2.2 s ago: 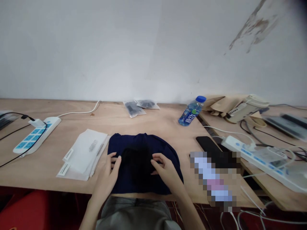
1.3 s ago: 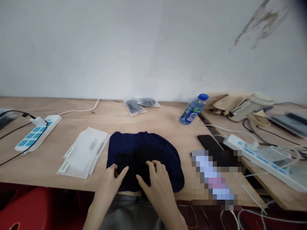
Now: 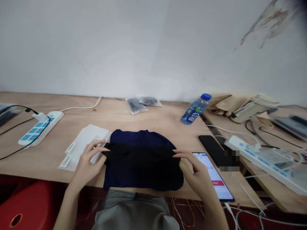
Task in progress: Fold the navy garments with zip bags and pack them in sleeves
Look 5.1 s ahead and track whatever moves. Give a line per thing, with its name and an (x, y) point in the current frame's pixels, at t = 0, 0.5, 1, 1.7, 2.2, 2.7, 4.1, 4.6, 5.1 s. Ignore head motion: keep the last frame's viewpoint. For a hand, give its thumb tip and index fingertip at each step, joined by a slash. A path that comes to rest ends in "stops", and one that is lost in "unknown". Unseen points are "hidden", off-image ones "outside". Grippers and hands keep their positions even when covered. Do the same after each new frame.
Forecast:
black garment: (142, 159) (141, 149) (139, 150) (141, 162) (142, 162) (142, 163) (146, 165) stops
frosted zip bag: (136, 105) (136, 105) (136, 105) (136, 105) (136, 105) (136, 105) (136, 100) (133, 96) (130, 134)
navy garment: (136, 105) (136, 105) (136, 105) (136, 105) (136, 105) (136, 105) (135, 99) (133, 95) (133, 127)
left hand: (103, 153)/(108, 150) (115, 139)/(112, 137) (109, 149)/(108, 149) (111, 161)/(105, 154) (128, 170)/(132, 166) (131, 187)/(137, 181) (131, 150)/(132, 137) (131, 148)/(129, 135) (135, 153)/(136, 141)
right hand: (180, 159)/(174, 156) (171, 142)/(171, 145) (175, 156)/(177, 162) (179, 163)/(179, 165) (162, 138)/(158, 138) (159, 138)/(157, 138) (133, 111)/(132, 113) (140, 102)/(138, 104) (151, 132)/(146, 134)

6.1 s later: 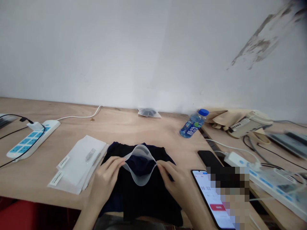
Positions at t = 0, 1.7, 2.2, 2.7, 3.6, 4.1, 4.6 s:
frosted zip bag: (140, 165) hidden (85, 151) stops
navy garment: (140, 165) (145, 161) (131, 174) (136, 173) (141, 170) (141, 170) (142, 166)
right hand: (162, 166)/(158, 159) (162, 167)/(153, 156) (150, 172)/(147, 172) (149, 165)/(149, 161) (173, 180)/(171, 170) (170, 183)/(167, 183) (169, 147)/(170, 140)

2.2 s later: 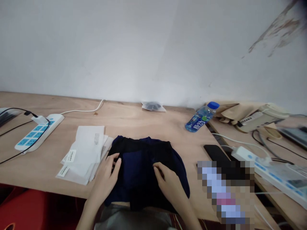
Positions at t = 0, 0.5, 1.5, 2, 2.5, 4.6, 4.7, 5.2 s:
navy garment: (138, 167) (143, 166) (147, 163) (147, 163) (148, 159) (144, 174) (145, 174) (146, 163)
left hand: (118, 160)/(119, 153) (128, 155)/(132, 155) (124, 164)/(124, 158) (129, 168)/(133, 168) (134, 134)/(131, 125) unknown
right hand: (156, 166)/(152, 165) (155, 159)/(155, 155) (180, 173)/(177, 164) (176, 177)/(173, 176) (175, 141)/(176, 134) (189, 198)/(183, 194) (184, 185)/(178, 179) (151, 165)/(153, 150)

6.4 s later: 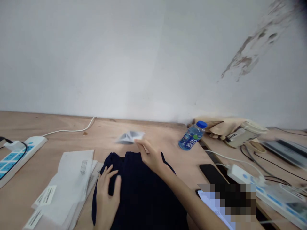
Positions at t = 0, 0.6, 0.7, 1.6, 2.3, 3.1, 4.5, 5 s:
frosted zip bag: (130, 137) (140, 196) (140, 195) (137, 202) (137, 201) (133, 219) (77, 186) (71, 217)
navy garment: (130, 137) (140, 198) (140, 197) (137, 196) (137, 192) (136, 202) (150, 185) (140, 191)
left hand: (117, 179)/(117, 171) (134, 225)/outside (138, 223)/outside (113, 186)/(110, 193) (127, 219)/outside (113, 211)/(110, 228) (60, 174)/(59, 173) (128, 201)/(129, 201)
right hand: (139, 144)/(135, 141) outside outside (160, 221)/(158, 224) (132, 220)/outside (166, 197)/(168, 197) (157, 196)/(159, 197) (144, 206)/(145, 203)

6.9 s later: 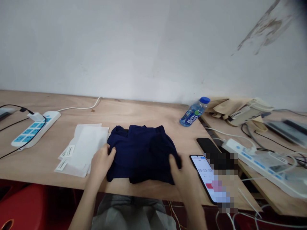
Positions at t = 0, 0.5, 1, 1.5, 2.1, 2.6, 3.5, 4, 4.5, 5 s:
navy garment: (143, 153) (142, 157) (149, 157) (142, 152) (141, 152) (141, 152) (141, 153) (140, 154) (140, 154) (143, 152)
left hand: (114, 147)/(111, 150) (108, 162)/(113, 153) (99, 146)/(99, 142) (114, 125)/(112, 120) (124, 143)/(120, 135) (133, 139)/(124, 128) (129, 135)/(123, 127) (118, 131)/(115, 125) (118, 131)/(119, 126) (120, 125)/(121, 122)
right hand: (172, 156)/(172, 156) (174, 172)/(170, 163) (204, 159)/(205, 154) (168, 125)/(170, 121) (150, 151)/(152, 140) (151, 138)/(155, 130) (157, 135)/(161, 129) (157, 135)/(161, 128) (159, 135)/(162, 128) (165, 129)/(161, 124)

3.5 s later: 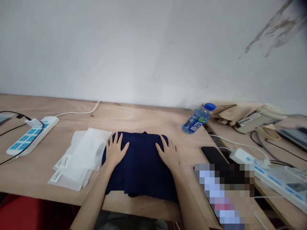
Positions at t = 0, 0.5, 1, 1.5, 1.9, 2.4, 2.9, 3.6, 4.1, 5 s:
navy garment: (140, 163) (139, 163) (139, 163) (142, 162) (142, 161) (142, 161) (139, 171) (140, 168) (142, 168) (139, 165)
left hand: (128, 143)/(122, 133) (116, 139)/(113, 131) (117, 139)/(118, 132) (119, 133)/(120, 129) (114, 130)/(118, 130) (110, 133)/(112, 131) (98, 180)/(100, 176) (131, 168)/(129, 151) (119, 169)/(119, 156) (124, 165)/(118, 152)
right hand: (158, 143)/(162, 136) (158, 143)/(162, 136) (159, 143)/(163, 135) (166, 138)/(162, 131) (168, 135)/(166, 135) (176, 141)/(174, 140) (185, 196)/(182, 187) (157, 163)/(155, 152) (169, 158)/(167, 158) (152, 168)/(151, 167)

